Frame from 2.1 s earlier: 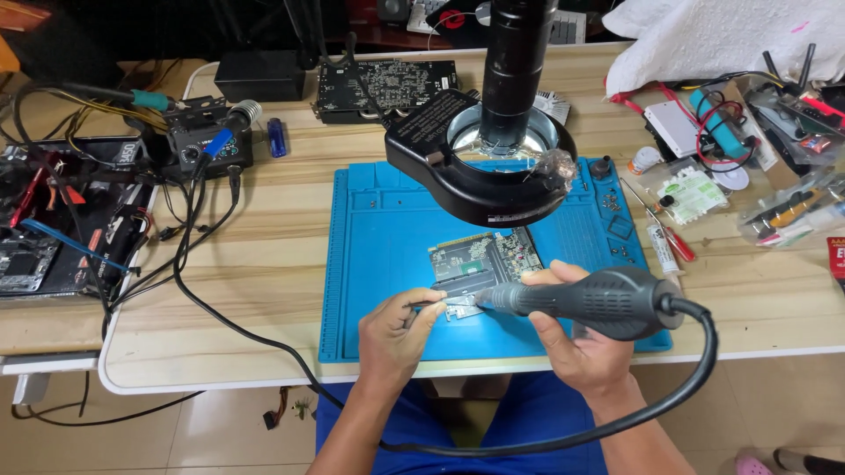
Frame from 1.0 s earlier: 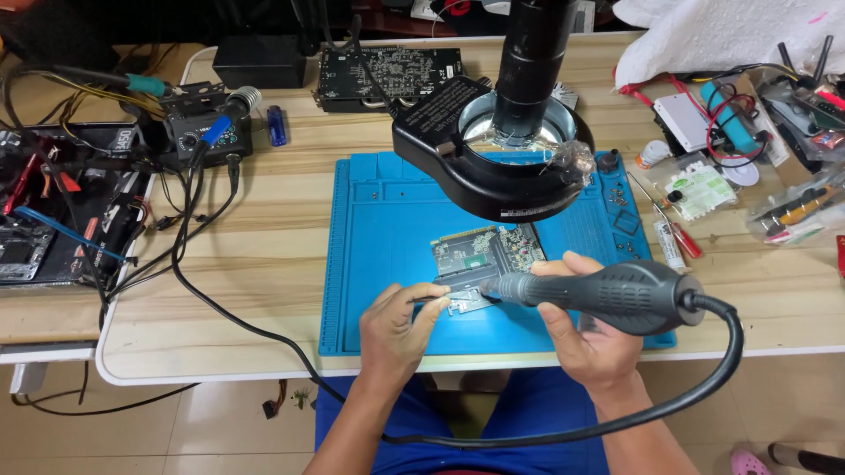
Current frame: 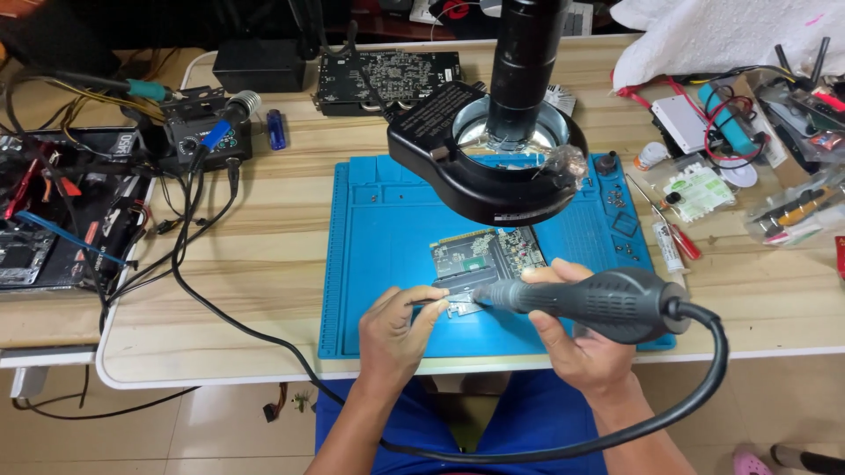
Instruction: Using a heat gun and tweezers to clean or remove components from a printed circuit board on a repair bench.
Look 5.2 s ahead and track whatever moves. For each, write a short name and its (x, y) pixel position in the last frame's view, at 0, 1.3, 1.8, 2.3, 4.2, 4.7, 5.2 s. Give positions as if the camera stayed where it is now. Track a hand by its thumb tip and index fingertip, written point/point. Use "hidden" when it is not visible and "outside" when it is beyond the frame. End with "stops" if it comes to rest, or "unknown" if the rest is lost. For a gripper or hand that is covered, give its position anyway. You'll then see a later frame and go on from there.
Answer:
black tweezers: (432, 300) (432, 300) (431, 299) (430, 300) hidden hidden (383, 437)

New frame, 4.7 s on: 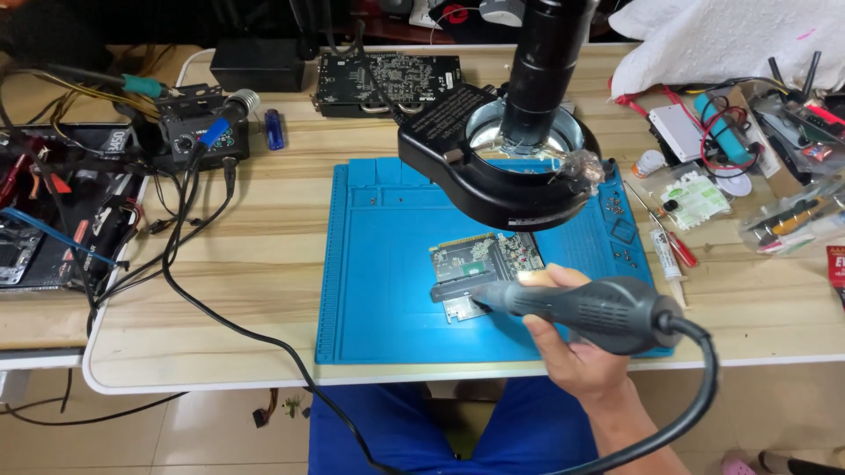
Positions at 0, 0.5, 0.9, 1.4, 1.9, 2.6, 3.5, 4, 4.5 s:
black tweezers: hidden (378, 442) (384, 405) stops

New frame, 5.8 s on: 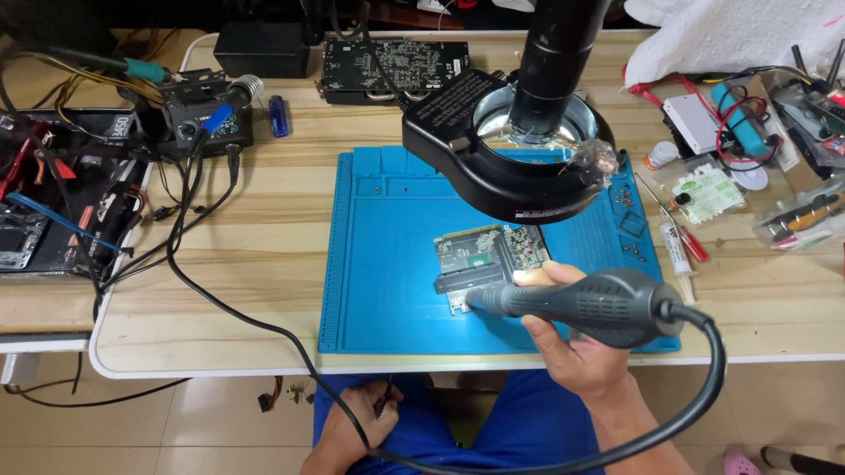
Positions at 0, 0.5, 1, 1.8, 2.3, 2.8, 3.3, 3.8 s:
black hot air gun: (582, 305) (595, 304) (589, 311) (591, 308) (600, 309) stops
black tweezers: (387, 393) hidden hidden (422, 304) (423, 304) (434, 305) stops
right hand: (530, 320)/(545, 270) (542, 316)/(566, 264) (535, 324)/(553, 273) (539, 321)/(561, 269) (546, 322)/(579, 274) stops

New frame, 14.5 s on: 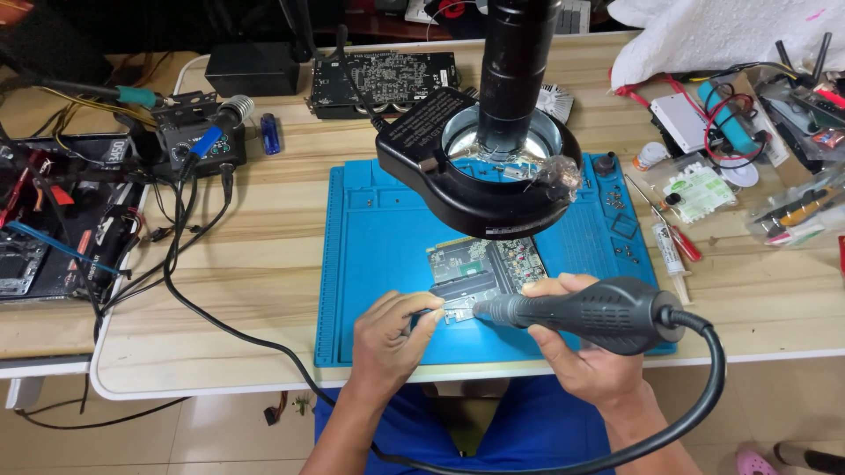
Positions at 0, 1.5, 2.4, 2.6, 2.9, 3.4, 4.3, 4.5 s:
black hot air gun: (585, 314) (586, 309) (622, 329) (620, 325) (616, 324) (618, 323) (613, 325) (611, 325)
right hand: (536, 330)/(561, 279) (536, 323)/(562, 275) (564, 335)/(601, 292) (560, 330)/(598, 287) (556, 328)/(592, 287) stops

